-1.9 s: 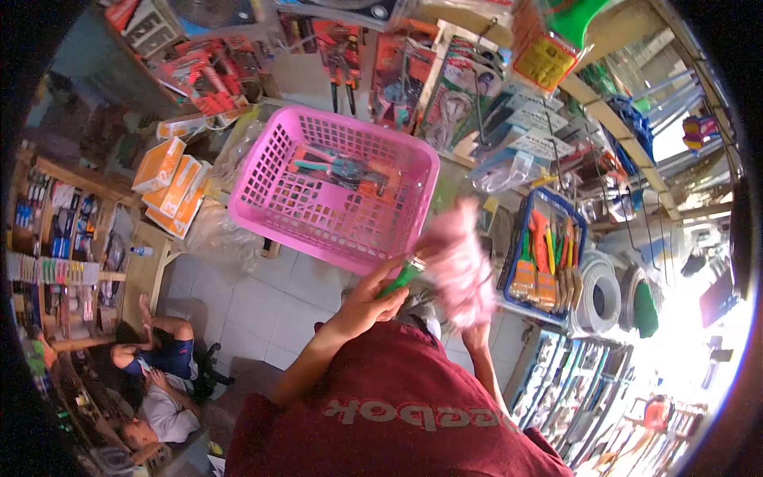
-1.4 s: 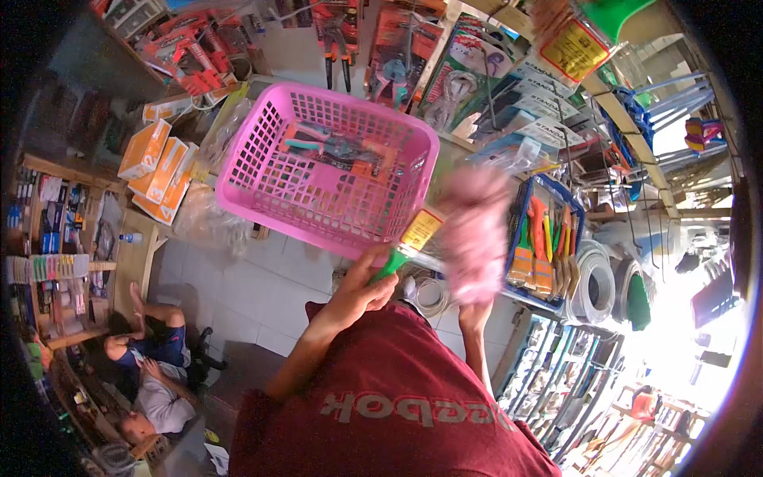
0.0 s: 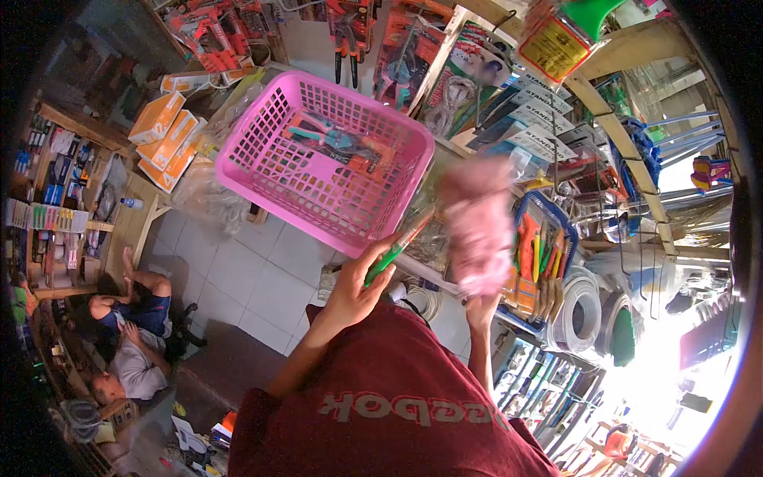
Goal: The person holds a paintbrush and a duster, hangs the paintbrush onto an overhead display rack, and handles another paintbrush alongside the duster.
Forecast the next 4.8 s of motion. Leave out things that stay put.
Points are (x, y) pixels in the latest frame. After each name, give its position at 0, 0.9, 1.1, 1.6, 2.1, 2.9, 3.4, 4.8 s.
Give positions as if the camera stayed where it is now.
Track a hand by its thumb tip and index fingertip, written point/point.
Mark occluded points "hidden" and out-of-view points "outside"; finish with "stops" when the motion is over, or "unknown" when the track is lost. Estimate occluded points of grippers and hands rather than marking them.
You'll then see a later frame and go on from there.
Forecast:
green-handled paintbrush: (398, 247) (419, 251) (418, 252) (415, 254) (422, 250) (399, 246) (362, 265) (389, 256)
pink feather duster: (479, 227) (502, 228) (433, 258) (465, 265) (522, 244) (442, 237) (409, 250) (468, 261)
left hand: (397, 265)/(395, 241) (408, 277)/(417, 261) (404, 274)/(414, 259) (401, 277)/(417, 272) (407, 274)/(419, 269) (394, 272)/(399, 260) (369, 270)/(376, 257) (373, 267)/(366, 285)
right hand: (470, 283)/(472, 273) (468, 287)/(471, 276) (466, 291)/(466, 281) (468, 292)/(463, 280) (469, 289)/(470, 280) (456, 283)/(464, 265) (441, 287)/(439, 280) (435, 315)/(430, 317)

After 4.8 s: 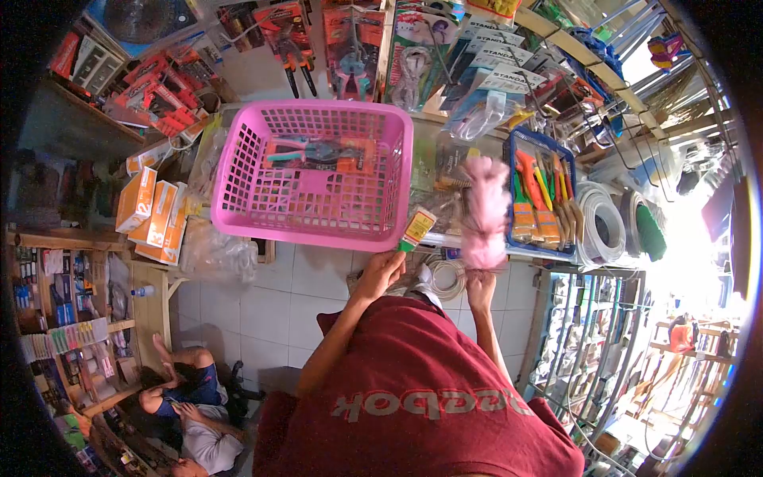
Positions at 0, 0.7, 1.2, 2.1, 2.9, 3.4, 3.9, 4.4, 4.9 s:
pink feather duster: (483, 215) (449, 232) (472, 210) (468, 232) (435, 259) (437, 254) (447, 244) (459, 237) (459, 237)
left hand: (401, 253)/(401, 273) (399, 250)/(402, 270) (403, 255)/(403, 269) (402, 251)/(404, 270) (401, 244)/(404, 253) (405, 250)/(401, 243) stops
right hand: (473, 276)/(469, 280) (472, 273)/(469, 272) (473, 272)/(473, 275) (476, 288)/(475, 291) (468, 293)/(470, 295) (470, 289)/(472, 293) stops

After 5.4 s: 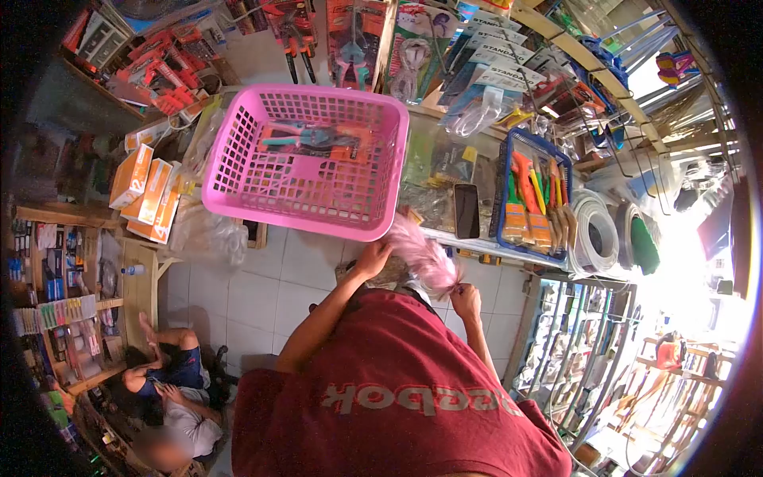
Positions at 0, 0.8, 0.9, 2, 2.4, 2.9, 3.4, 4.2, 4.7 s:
green-handled paintbrush: (402, 230) (400, 231) (398, 234) (386, 250) (403, 233) (395, 247) (407, 230) (400, 235) (419, 232)
pink feather duster: (423, 255) (443, 231) (431, 239) (424, 249) (437, 233) (421, 235) (439, 220) (424, 231) (458, 230)
left hand: (393, 243)/(392, 249) (389, 243)/(386, 255) (390, 243)/(387, 254) (387, 237)/(388, 255) (394, 235)/(394, 253) (396, 239)/(398, 255) (398, 238)/(407, 251) (395, 236)/(398, 248) (408, 250)/(408, 243)
right hand: (457, 288)/(459, 292) (455, 282)/(456, 285) (456, 282)/(459, 287) (452, 287)/(452, 288) (459, 278)/(460, 280) (456, 270)/(456, 272) (457, 265)/(456, 268) (457, 267)/(455, 273) (462, 283)/(457, 286)

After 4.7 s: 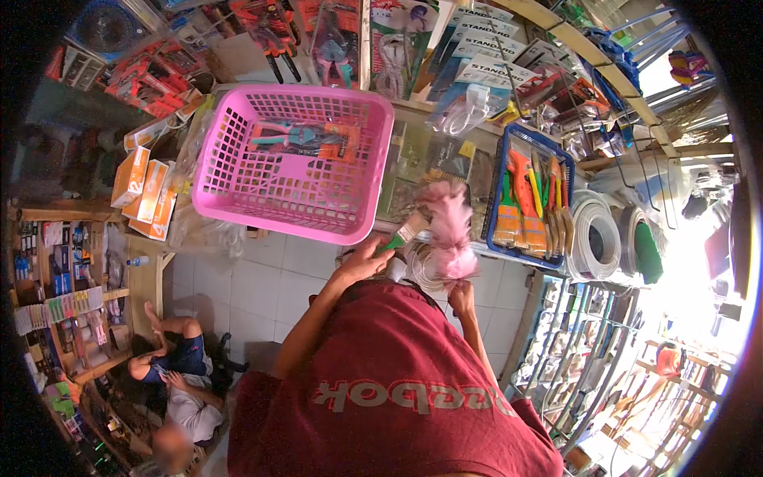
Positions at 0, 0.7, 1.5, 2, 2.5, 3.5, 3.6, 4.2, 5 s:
green-handled paintbrush: (404, 234) (401, 224) (367, 205) (354, 237) (370, 208) (361, 198) (356, 204) (370, 188) (373, 184)
pink feather duster: (449, 230) (448, 217) (445, 199) (406, 214) (471, 193) (461, 190) (406, 212) (457, 197) (447, 197)
left hand: (393, 252)/(393, 244) (398, 239)/(399, 225) (362, 233)/(362, 220) (370, 237)/(368, 220) (367, 231)/(365, 211) (347, 223)/(361, 205) (346, 224)/(358, 203) (351, 218)/(361, 200) (359, 210)/(374, 186)
right hand: (451, 285)/(446, 288) (455, 273)/(457, 257) (450, 250)/(450, 232) (446, 257)/(439, 254) (456, 255)/(459, 236) (438, 257)/(437, 242) (429, 263)/(423, 246) (422, 263)/(427, 247) (437, 250)/(445, 232)

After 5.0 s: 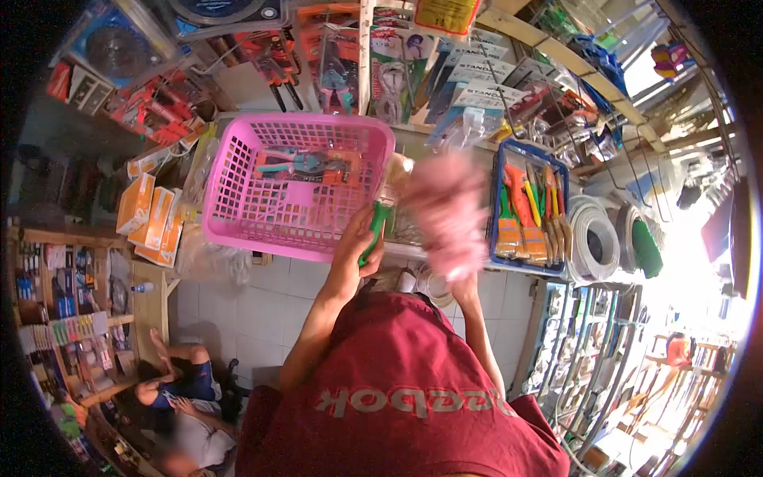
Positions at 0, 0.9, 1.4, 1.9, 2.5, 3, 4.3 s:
green-handled paintbrush: (383, 207) (375, 208) (376, 221) (377, 204) (372, 231) (374, 223) (374, 219)
pink feather duster: (449, 215) (389, 251) (441, 187) (392, 240) (411, 205) (434, 198) (439, 188)
left hand: (372, 232)/(383, 210) (358, 255)/(355, 230) (362, 252)/(367, 222) stops
right hand: (443, 266)/(449, 248) (436, 266)/(434, 239) (434, 256)/(432, 236) (434, 261)/(429, 246) (437, 257)/(434, 239) (435, 256)/(436, 238) (442, 248)/(444, 228)

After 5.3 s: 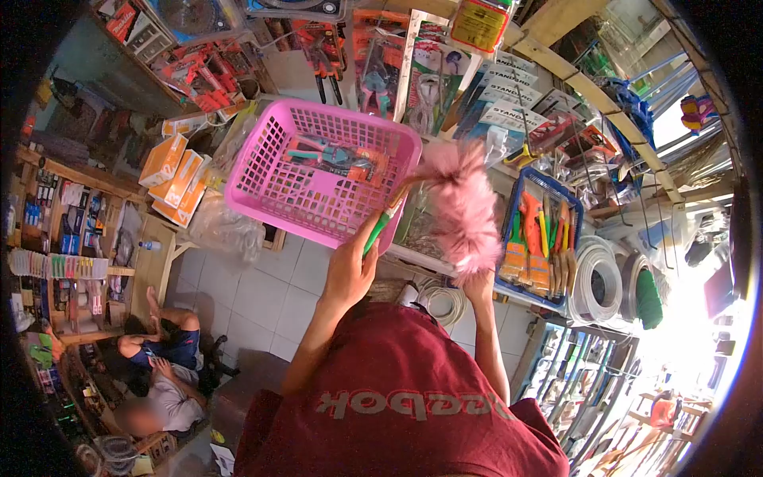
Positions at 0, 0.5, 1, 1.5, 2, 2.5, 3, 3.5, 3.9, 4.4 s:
green-handled paintbrush: (387, 215) (391, 229) (395, 244) (422, 230) (414, 217) (380, 224) (387, 199) (388, 211) (390, 213) (395, 221)
pink feather duster: (464, 207) (421, 233) (441, 232) (484, 218) (466, 205) (415, 223) (464, 207) (458, 203) (480, 204) (447, 208)
left hand: (375, 244)/(378, 212) (373, 241)/(364, 211) (399, 250)/(395, 231) (415, 256)/(410, 243) (405, 247)/(399, 230) (388, 235)/(384, 215) (376, 229)/(379, 220) (367, 236)/(383, 239) (384, 241)/(387, 241) (388, 239)/(389, 225)
right hand: (456, 261)/(464, 243) (461, 268)/(462, 254) (482, 273)/(483, 263) (480, 269)/(483, 259) (480, 261)/(479, 249) (461, 260)/(458, 257) (454, 261)/(453, 253) (455, 267)/(450, 264) (461, 266)/(460, 256) (466, 262)/(466, 252)

